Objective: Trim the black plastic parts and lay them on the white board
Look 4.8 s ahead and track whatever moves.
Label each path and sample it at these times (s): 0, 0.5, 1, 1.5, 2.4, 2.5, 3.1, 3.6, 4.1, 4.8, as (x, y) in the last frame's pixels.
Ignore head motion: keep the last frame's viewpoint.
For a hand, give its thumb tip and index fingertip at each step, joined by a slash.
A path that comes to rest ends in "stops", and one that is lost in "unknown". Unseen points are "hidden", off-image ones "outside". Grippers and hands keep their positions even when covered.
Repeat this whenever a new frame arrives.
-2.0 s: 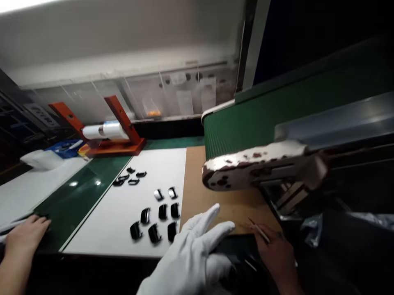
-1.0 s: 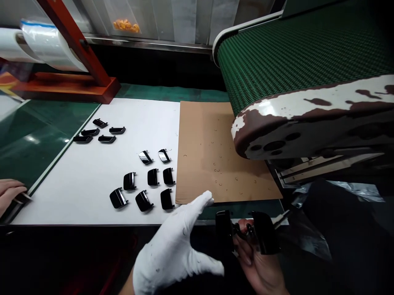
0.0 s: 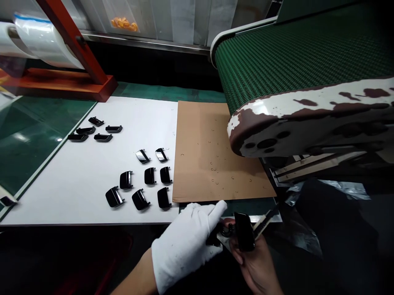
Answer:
glossy black plastic part: (214, 236) (215, 247) (219, 248) (223, 244) (224, 259) (218, 228) (208, 187) (203, 183) stops
glossy black plastic part: (244, 232) (250, 242) (253, 243) (264, 243) (272, 268) (270, 264) (257, 241) (238, 242) (225, 237) (215, 247)
cream-handled utility knife: (263, 224) (261, 223) (255, 219) (270, 221) (308, 271) (308, 267) (310, 246) (275, 235) (265, 228) (251, 234)
black plastic runner: (229, 230) (231, 239) (234, 246) (242, 244) (253, 267) (256, 263) (275, 244) (254, 237) (243, 234) (229, 241)
left hand: (218, 241)/(229, 205) (224, 255)/(235, 216) (237, 266)/(217, 212) (245, 272)/(229, 216) (229, 275)/(241, 237) (229, 244)/(235, 207) (210, 193)/(213, 175) (256, 244)/(247, 203) (234, 238)/(236, 215) (222, 252)/(231, 224)
right hand: (230, 235)/(229, 226) (238, 237)/(234, 234) (233, 245)/(232, 245) (246, 244)/(236, 242) (258, 272)/(261, 282) unknown

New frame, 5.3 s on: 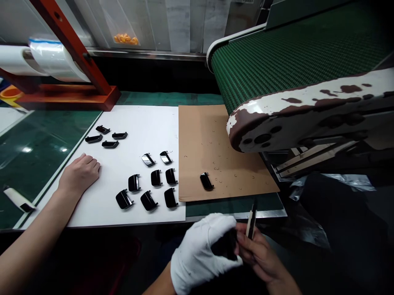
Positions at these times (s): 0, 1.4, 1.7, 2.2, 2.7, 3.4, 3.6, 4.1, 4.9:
glossy black plastic part: (225, 245) (223, 242) (223, 242) (230, 244) (231, 242) (231, 237) (230, 236) (227, 231) (220, 220)
cream-handled utility knife: (251, 223) (262, 229) (248, 229) (244, 225) (242, 223) (243, 225) (242, 225) (263, 224) (266, 248)
left hand: (237, 257)/(237, 225) (251, 263)/(236, 213) (254, 266)/(233, 210) (262, 281)/(236, 209) (261, 271)/(235, 207) (253, 262)/(233, 204) (252, 259)/(232, 203) (258, 261)/(227, 196) (239, 238)/(220, 191)
right hand: (237, 233)/(227, 240) (267, 224)/(255, 226) (249, 260)/(240, 227) (238, 293)/(248, 241) (242, 288)/(246, 240) (241, 278)/(246, 238) (241, 277)/(247, 240) (279, 259)/(243, 220) (235, 240)/(234, 220)

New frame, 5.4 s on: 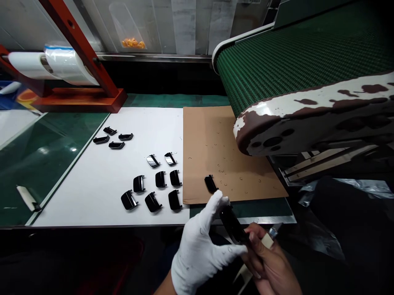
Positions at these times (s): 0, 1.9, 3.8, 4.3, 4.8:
glossy black plastic part: (211, 184) (211, 184) (211, 184) (211, 184) (222, 196)
glossy black plastic part: (234, 225) (232, 227) (123, 166) (127, 166) (127, 166)
left hand: (249, 253)/(220, 193) (250, 266)/(222, 198) (134, 166)/(121, 159) (197, 189)/(192, 163) (229, 211)/(219, 171)

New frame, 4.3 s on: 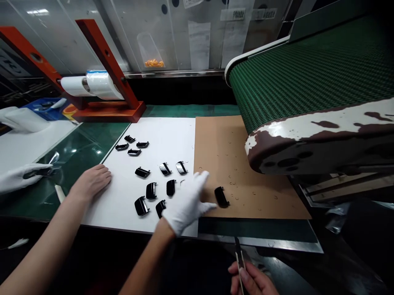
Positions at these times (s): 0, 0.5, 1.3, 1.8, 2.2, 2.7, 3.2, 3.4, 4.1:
glossy black plastic part: (222, 197) (233, 212) (237, 250) (238, 258) (239, 266) (240, 276) (238, 273) (238, 270) (239, 266)
cream-handled utility knife: hidden hidden (285, 276) (272, 258) (263, 264) (256, 257) (254, 259) stops
left hand: (207, 201)/(203, 173) (240, 229)/(230, 184) (264, 289)/(239, 215) outside/(239, 217) outside/(241, 221) outside/(240, 227) outside/(240, 226) outside/(241, 227) outside/(240, 224)

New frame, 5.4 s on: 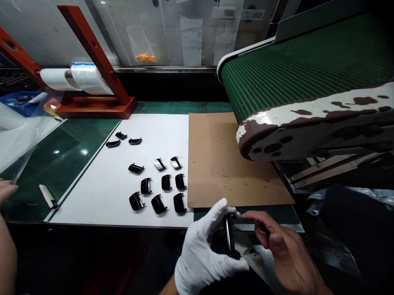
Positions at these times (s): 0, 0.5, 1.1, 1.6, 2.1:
glossy black plastic part: (229, 235) (226, 226) (239, 225) (239, 219) (246, 224)
cream-handled utility knife: (263, 231) (281, 243) (273, 244) (254, 258) (255, 250)
left hand: (255, 273)/(228, 201) (246, 255)/(222, 197) (253, 253)/(226, 196) (249, 251)/(224, 197) (252, 273)/(232, 204)
right hand: (274, 242)/(241, 223) (284, 239)/(259, 210) (253, 231)/(248, 236) (253, 226)/(248, 231) (249, 230)/(243, 235)

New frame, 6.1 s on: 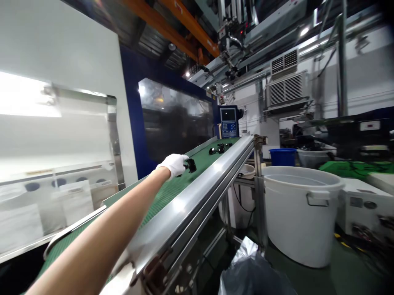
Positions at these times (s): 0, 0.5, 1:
pair of black plastic parts on a runner: (190, 165) (167, 293) hidden

